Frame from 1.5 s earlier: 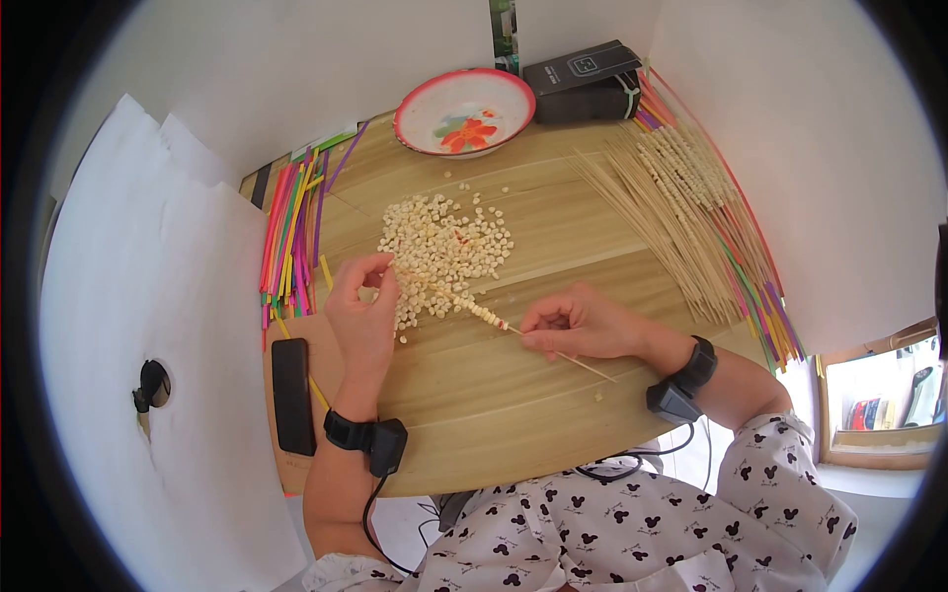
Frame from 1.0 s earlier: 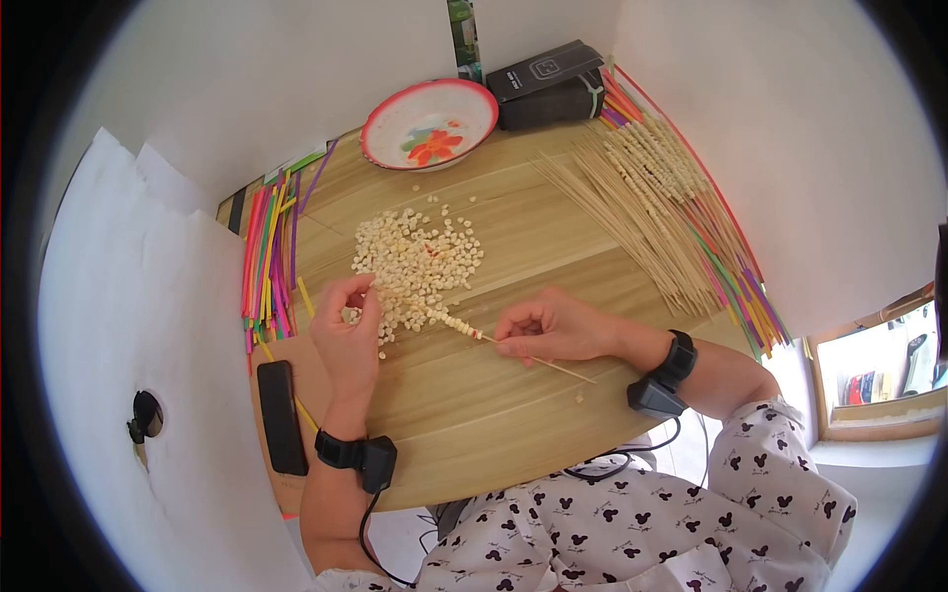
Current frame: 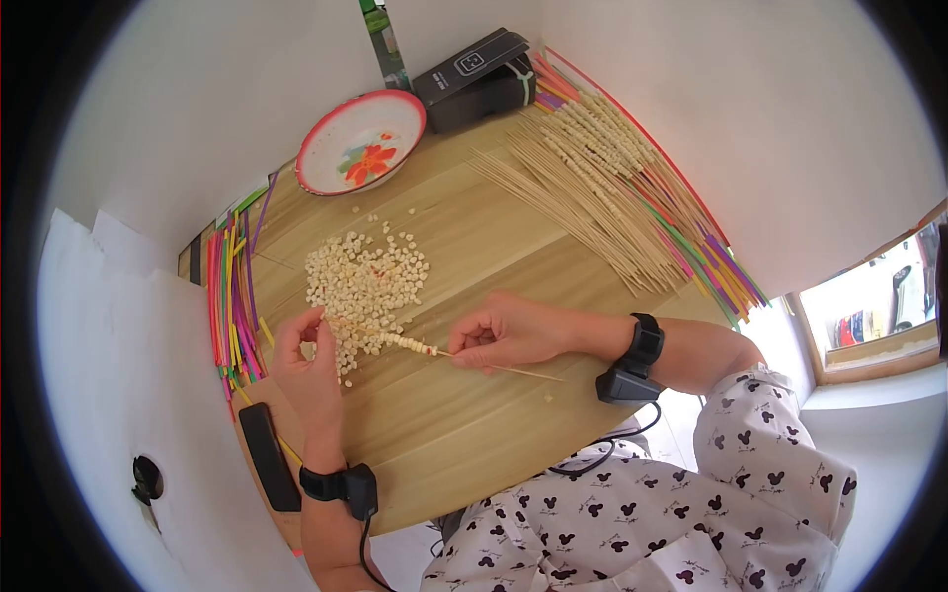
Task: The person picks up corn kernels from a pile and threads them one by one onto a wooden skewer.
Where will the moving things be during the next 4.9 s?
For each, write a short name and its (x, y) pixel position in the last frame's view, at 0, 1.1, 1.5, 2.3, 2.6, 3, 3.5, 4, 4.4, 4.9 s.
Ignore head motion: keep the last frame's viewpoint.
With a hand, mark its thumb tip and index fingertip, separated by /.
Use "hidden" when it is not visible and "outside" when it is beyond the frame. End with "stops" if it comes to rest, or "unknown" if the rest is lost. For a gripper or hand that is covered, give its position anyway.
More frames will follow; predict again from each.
wooden skewer with corn kernels: (430, 349) (431, 348) (429, 348) (427, 349) (424, 347) (423, 345) (424, 343) (424, 343) (424, 342) (421, 331)
pale corn kernel: (324, 317) (324, 315) (325, 316) (330, 315) (341, 315) (360, 320) (378, 325) (380, 325) (380, 325) hidden
left hand: (325, 328)/(321, 313) (324, 327)/(321, 313) (325, 326)/(322, 312) (329, 327)/(325, 312) (340, 329)/(335, 312) (358, 335)/(356, 317) (372, 338)/(373, 320) (373, 339)/(375, 321) (374, 339)/(375, 320) (359, 335)/(361, 322)

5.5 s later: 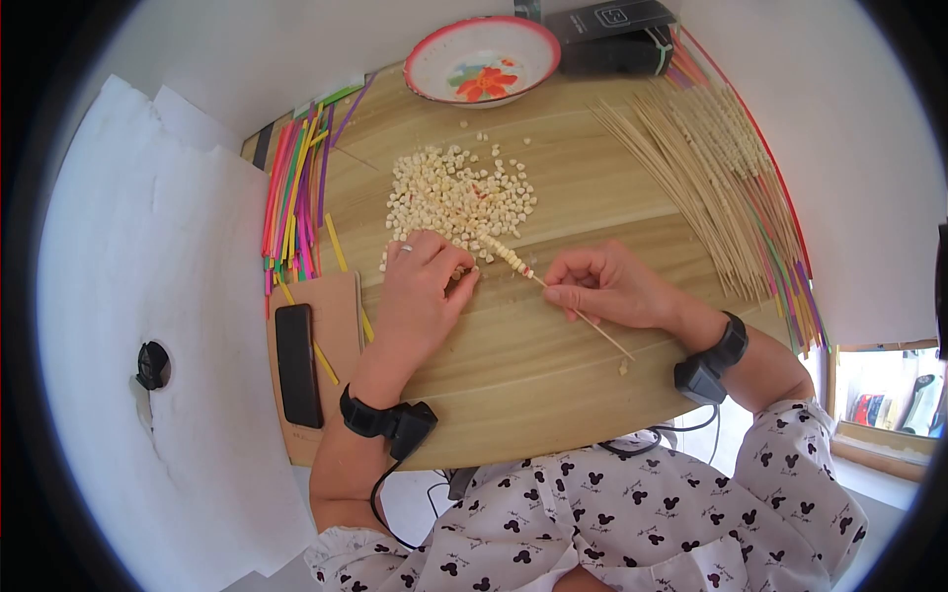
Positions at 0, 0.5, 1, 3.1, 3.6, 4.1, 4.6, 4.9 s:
pale corn kernel: hidden (479, 268) (440, 236) (393, 216) (401, 220) (436, 231) (466, 243) (469, 243)
left hand: (469, 276)/(464, 268) (472, 277)/(469, 268) (433, 245)/(429, 240) (389, 224)/(383, 211) (396, 226)/(391, 217) (428, 240)/(425, 230) (459, 254)/(458, 246) (461, 257)/(463, 249)

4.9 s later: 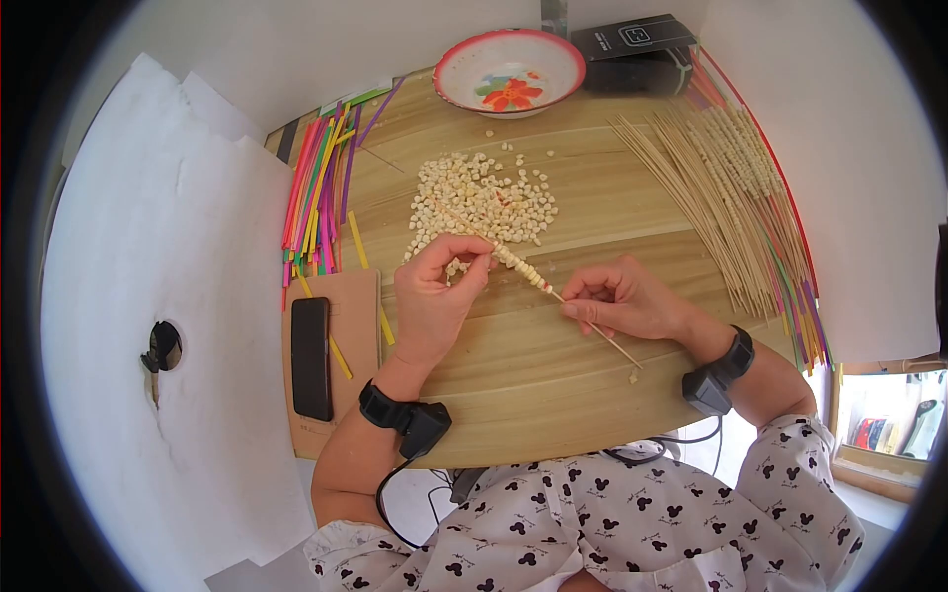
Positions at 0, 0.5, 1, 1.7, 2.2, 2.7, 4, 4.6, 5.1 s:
pale corn kernel: hidden hidden hidden hidden (494, 260) (419, 211) (421, 217) (437, 219) (475, 236)
left hand: (484, 260)/(486, 252) (486, 261)/(488, 253) (482, 258)/(487, 246) (504, 277)/(506, 262) (486, 265)/(484, 259) (416, 221)/(414, 204) (419, 226)/(418, 211) (435, 231)/(432, 214) (469, 249)/(472, 232)

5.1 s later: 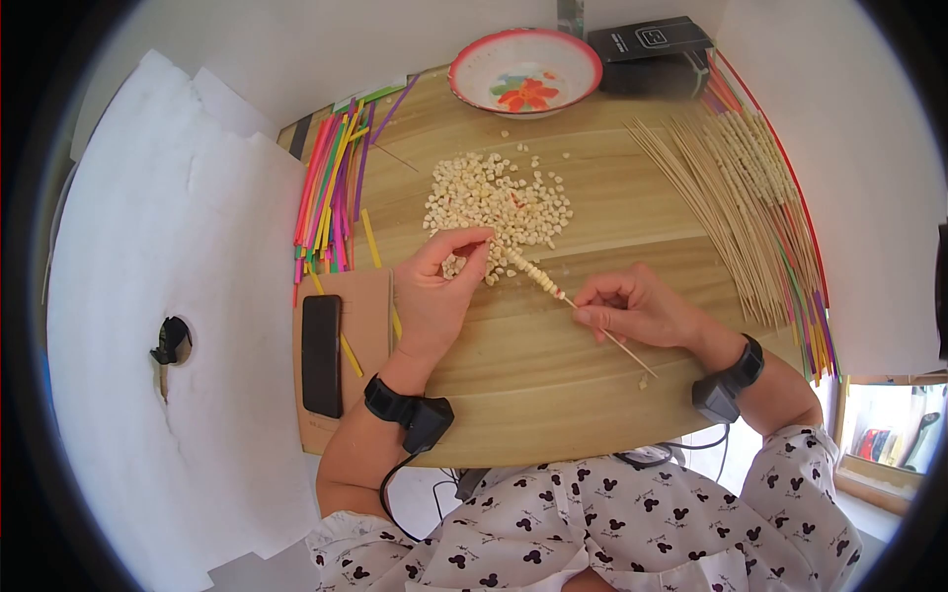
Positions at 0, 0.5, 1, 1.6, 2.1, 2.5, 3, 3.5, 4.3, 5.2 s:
wooden skewer with corn kernels: (551, 287) (554, 286) (557, 266) (560, 266) (557, 267) (553, 288) (548, 293) stops
pale corn kernel: (490, 238) (510, 247) hidden hidden hidden hidden hidden hidden hidden hidden
pale corn kernel: hidden hidden hidden hidden (506, 265) (450, 223) (432, 214) (431, 215) (429, 218) (441, 223)
left hand: (483, 251)/(487, 234) (499, 262)/(506, 244) (489, 252)/(491, 230) (505, 278)/(503, 265) (497, 271)/(495, 264) (448, 233)/(451, 220) (427, 220)/(427, 206) (427, 221)/(426, 206) (428, 225)/(424, 215) (439, 231)/(434, 219)
right hand: (583, 317)/(582, 323) (582, 315)/(584, 321) (584, 300)/(584, 306) (587, 296)/(586, 304) (584, 298)/(586, 306) (583, 317)/(587, 322) stops

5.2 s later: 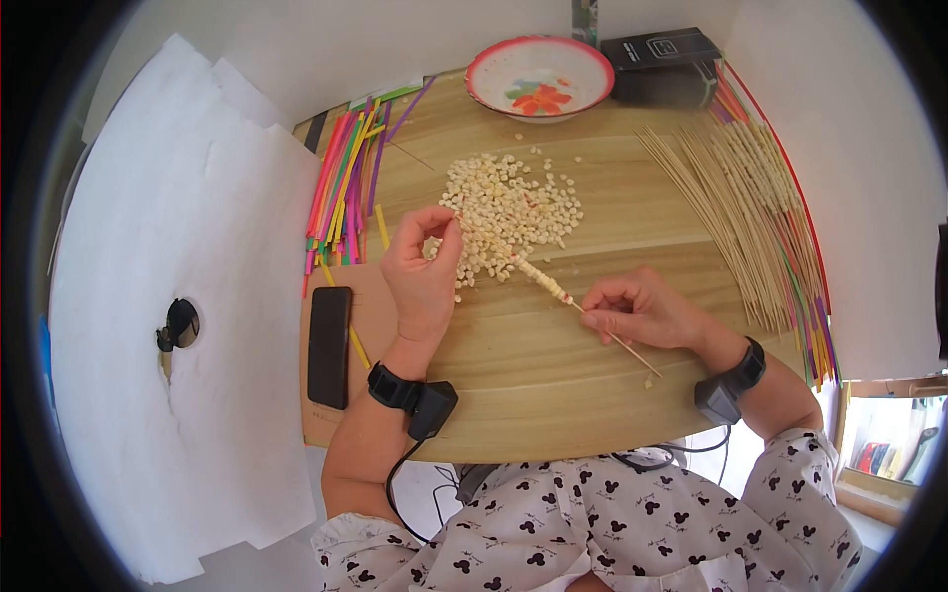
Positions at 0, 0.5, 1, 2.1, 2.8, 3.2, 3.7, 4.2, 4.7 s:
wooden skewer with corn kernels: (558, 292) (561, 286) hidden (566, 273) (567, 275) (560, 285) stops
pale corn kernel: (456, 218) (497, 231) (516, 242) hidden hidden hidden hidden hidden hidden
pale corn kernel: hidden hidden hidden hidden (495, 232) (454, 209) stops
left hand: (454, 225)/(449, 214) (489, 244)/(486, 229) (507, 251)/(509, 240) (515, 266)/(512, 252) (493, 244)/(491, 233) (451, 218)/(448, 203) (452, 219)/(445, 197) (447, 218)/(449, 204) (446, 219)/(446, 206)

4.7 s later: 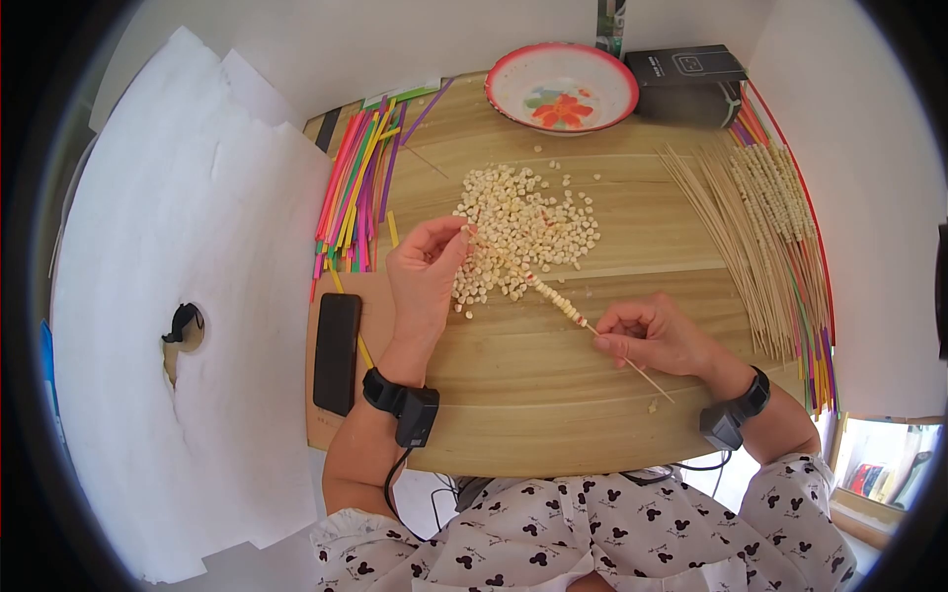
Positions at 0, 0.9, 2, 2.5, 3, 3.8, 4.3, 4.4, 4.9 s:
wooden skewer with corn kernels: (573, 314) (573, 302) (587, 282) (585, 290) (586, 297) (573, 300) (553, 319) stops
pale corn kernel: (468, 226) (510, 247) hidden hidden hidden hidden hidden hidden hidden
left hand: (463, 234)/(464, 221) (500, 259)/(504, 243) (489, 253)/(490, 233) (511, 257)/(512, 242) (514, 256)/(514, 249) (452, 227)/(455, 220) (436, 225)/(438, 215) stops
right hand: (602, 344)/(604, 347) (601, 331)/(596, 333) (611, 317)/(609, 323) (610, 322)/(611, 329) (609, 327)/(608, 335) (596, 332)/(595, 338) (580, 348)/(580, 353) stops

